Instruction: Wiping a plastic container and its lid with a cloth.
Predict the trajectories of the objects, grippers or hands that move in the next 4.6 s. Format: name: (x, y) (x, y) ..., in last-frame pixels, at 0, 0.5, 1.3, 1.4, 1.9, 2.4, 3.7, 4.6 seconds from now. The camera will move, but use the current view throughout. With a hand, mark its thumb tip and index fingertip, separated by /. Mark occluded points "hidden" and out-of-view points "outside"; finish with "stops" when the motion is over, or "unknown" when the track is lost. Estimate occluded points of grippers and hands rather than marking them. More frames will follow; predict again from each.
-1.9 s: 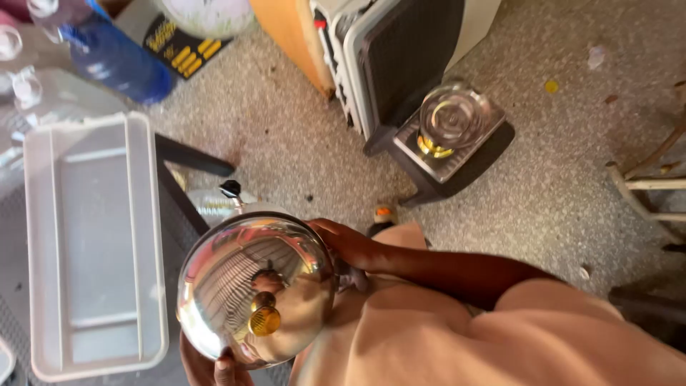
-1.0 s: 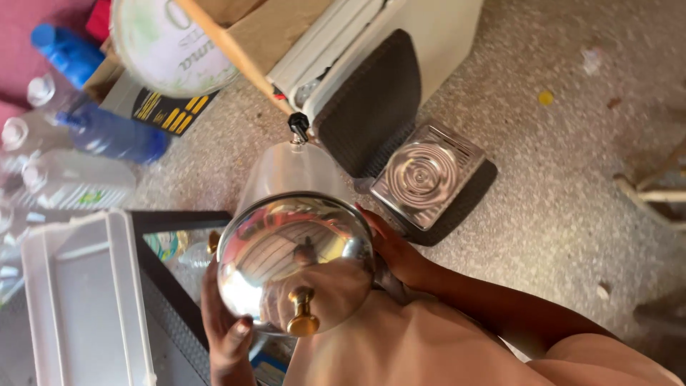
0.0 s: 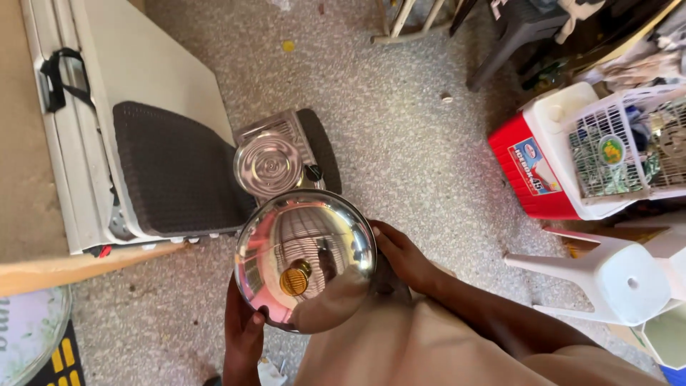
drink dispenser with shiny domed lid: (305, 259) (271, 147) (229, 101) (230, 90) outside outside outside hidden
grey cloth: (388, 282) (327, 153) (286, 100) (269, 87) outside outside (210, 84) (280, 189)
left hand: (263, 315)/(248, 265) (215, 156)/(189, 134) (148, 98)/(118, 82) (141, 95)/(102, 71) outside outside (159, 183)/(166, 183) (328, 352)/(327, 358)
right hand: (376, 232)/(360, 226) (315, 111)/(303, 120) (269, 65)/(266, 71) (269, 58)/(266, 64) outside outside (194, 62)/(179, 63) (259, 199)/(264, 205)

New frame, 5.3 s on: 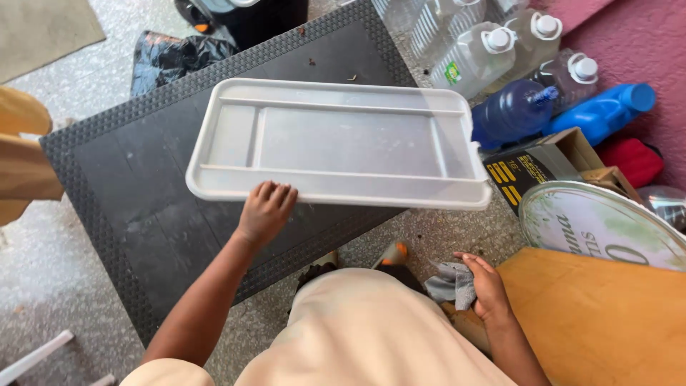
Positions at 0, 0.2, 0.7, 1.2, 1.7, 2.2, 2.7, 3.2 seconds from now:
grey cloth: (451, 284) (455, 249) (454, 143) (371, 92) (366, 92) (416, 47) (404, 67) (412, 27)
translucent plastic container lid: (338, 143) (344, 129) (339, 156) (362, 178) (365, 182) (386, 183) (380, 176) (384, 178)
left hand: (292, 197)/(293, 186) (299, 147)/(288, 153) (273, 207)/(272, 224) (329, 252)/(328, 257) (329, 262)/(331, 269) (347, 248)/(347, 254) (339, 247)/(338, 258) (345, 247)/(344, 256)
right hand: (467, 260)/(456, 255) (464, 221)/(458, 219) (454, 131)/(456, 116) (368, 136)/(359, 135) (365, 135)/(358, 130) (398, 90)/(401, 85) (395, 110)/(388, 87) (405, 70)/(402, 51)

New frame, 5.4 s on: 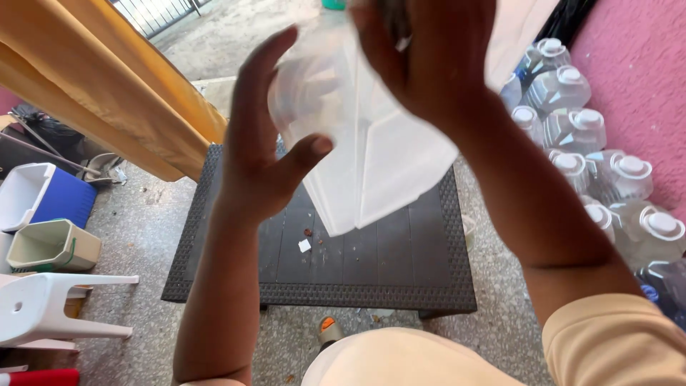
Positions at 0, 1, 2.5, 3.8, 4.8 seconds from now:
grey cloth: hidden outside hidden (343, 113) (346, 215)
translucent plastic container lid: (386, 145) (354, 123) (355, 107) (327, 92) (355, 105)
left hand: (333, 141)/(288, 44) (301, 104)/(285, 61) (304, 88)/(293, 43) (247, 100)/(228, 57) (263, 136)/(244, 102)

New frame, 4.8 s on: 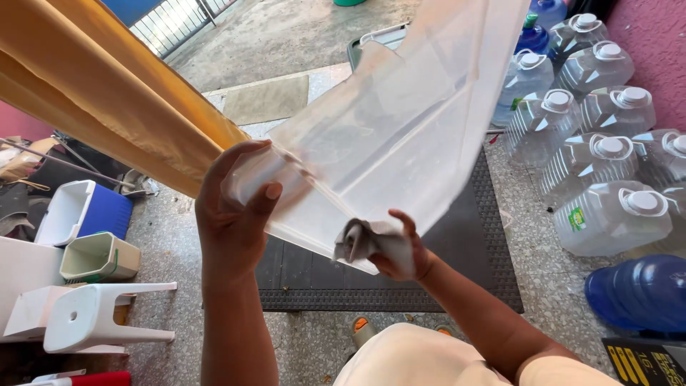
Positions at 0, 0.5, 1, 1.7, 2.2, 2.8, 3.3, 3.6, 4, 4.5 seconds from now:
grey cloth: (370, 242) (441, 78) (505, 9) outside outside (408, 109) (371, 139) (372, 108) (438, 133) (447, 160)
translucent plastic container lid: (381, 145) (376, 170) (375, 189) (387, 170) (383, 170) (313, 184) (276, 196) (270, 205) (329, 225) (382, 225)
left hand: (284, 187)/(262, 150) (299, 202)/(280, 160) (298, 218)/(282, 177) (299, 229)/(281, 188) (306, 254)/(294, 215) (216, 296)/(190, 266) (166, 334)/(124, 320) (158, 352)/(117, 342) (179, 361)/(177, 321) (293, 284)/(296, 279)
right hand: (363, 248)/(365, 250) (402, 118)/(395, 106) (450, 73)/(444, 57) (517, 49)/(518, 25) (503, 48)/(513, 16) (399, 129)/(400, 118) (371, 144)/(370, 132) (377, 114)/(373, 112) (384, 133)/(388, 149) (388, 182)/(397, 189)

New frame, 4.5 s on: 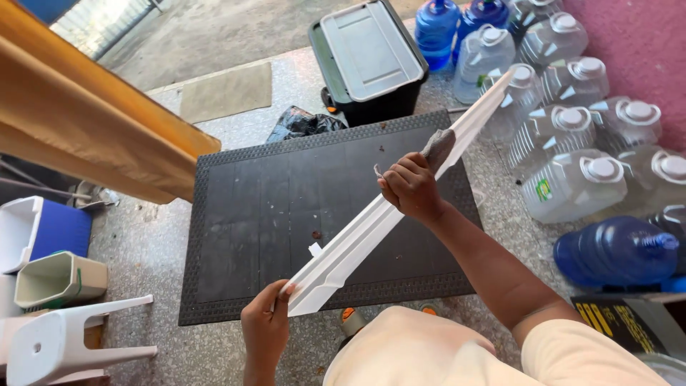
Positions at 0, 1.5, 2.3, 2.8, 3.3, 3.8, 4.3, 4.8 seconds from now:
grey cloth: (437, 148) (435, 121) (440, 130) (343, 248) (391, 199) (520, 130) (407, 167) (408, 174)
translucent plastic container lid: (375, 220) (369, 223) (374, 214) (395, 208) (386, 214) (380, 225) (342, 224) (364, 225)
left hand: (288, 289)/(291, 282) (268, 303)/(264, 301) (276, 297)/(274, 294) (278, 299)/(276, 295) (273, 304)/(269, 302) (252, 305)/(244, 298) (245, 307)/(249, 267) (325, 252)/(321, 230)
right hand: (378, 175)/(388, 181) (417, 146)/(423, 138) (418, 162)/(417, 150) (336, 263)/(329, 257) (371, 216)/(370, 211) (486, 150)/(486, 143) (397, 188)/(396, 182) (402, 196)/(401, 194)

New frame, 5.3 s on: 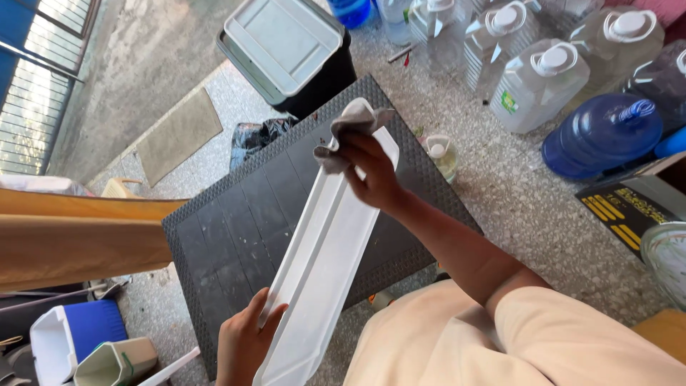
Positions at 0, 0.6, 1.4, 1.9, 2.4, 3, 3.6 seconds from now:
grey cloth: (349, 131) (402, 115) (357, 160) (388, 122) (364, 131) (381, 110) (401, 143)
translucent plastic container lid: (325, 247) (335, 245) (333, 245) (331, 249) (328, 248) (332, 248) (343, 240)
left hand: (285, 311)/(270, 294) (292, 314)/(278, 297) (291, 315)/(276, 297) (291, 320)/(276, 300) (288, 317)/(270, 299) (292, 316)/(274, 298) (301, 343)/(288, 331)
right hand: (344, 165)/(334, 148) (383, 143)/(376, 137) (353, 187)/(353, 176) (385, 146)/(377, 137) (356, 164)/(350, 165) (366, 140)/(364, 129) (397, 148)/(387, 148)

